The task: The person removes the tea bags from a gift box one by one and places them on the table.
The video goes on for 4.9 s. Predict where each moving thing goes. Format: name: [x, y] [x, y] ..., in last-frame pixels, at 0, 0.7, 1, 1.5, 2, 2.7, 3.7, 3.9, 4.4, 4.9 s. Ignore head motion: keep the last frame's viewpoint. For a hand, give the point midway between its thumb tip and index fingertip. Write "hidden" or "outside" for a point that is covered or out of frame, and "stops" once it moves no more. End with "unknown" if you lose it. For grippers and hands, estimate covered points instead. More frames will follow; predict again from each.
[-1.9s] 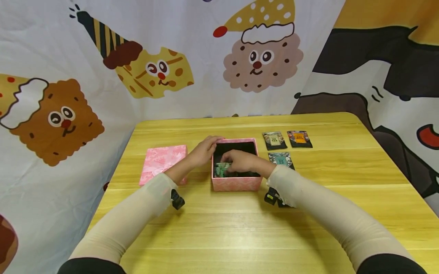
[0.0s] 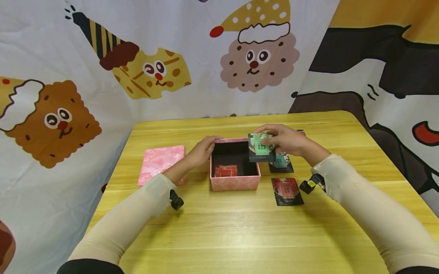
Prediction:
green and black tea bag: [261, 147] [292, 147] [299, 148] [307, 155] [308, 160] stops
right hand: [259, 137] [288, 136] [296, 136] [305, 143] [308, 149] [306, 151] [298, 145] [294, 144] [282, 144] [271, 148]

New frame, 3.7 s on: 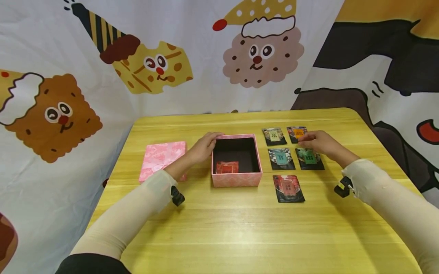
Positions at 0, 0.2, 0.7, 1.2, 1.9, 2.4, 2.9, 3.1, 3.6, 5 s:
right hand: [300, 142] [296, 141] [285, 141] [273, 145] [260, 150] [253, 149] [234, 155] [228, 158] [223, 160] [227, 168]

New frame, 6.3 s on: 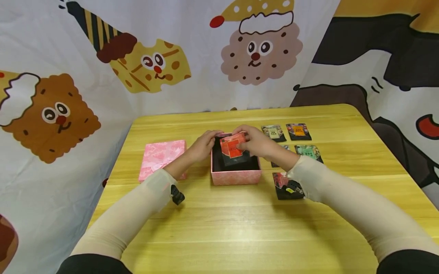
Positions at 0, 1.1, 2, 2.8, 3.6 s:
bright red and black tea bag: [235, 149] [284, 147] [311, 161] [319, 175] [320, 182]
right hand: [235, 140] [286, 135] [312, 150] [320, 164] [323, 173]

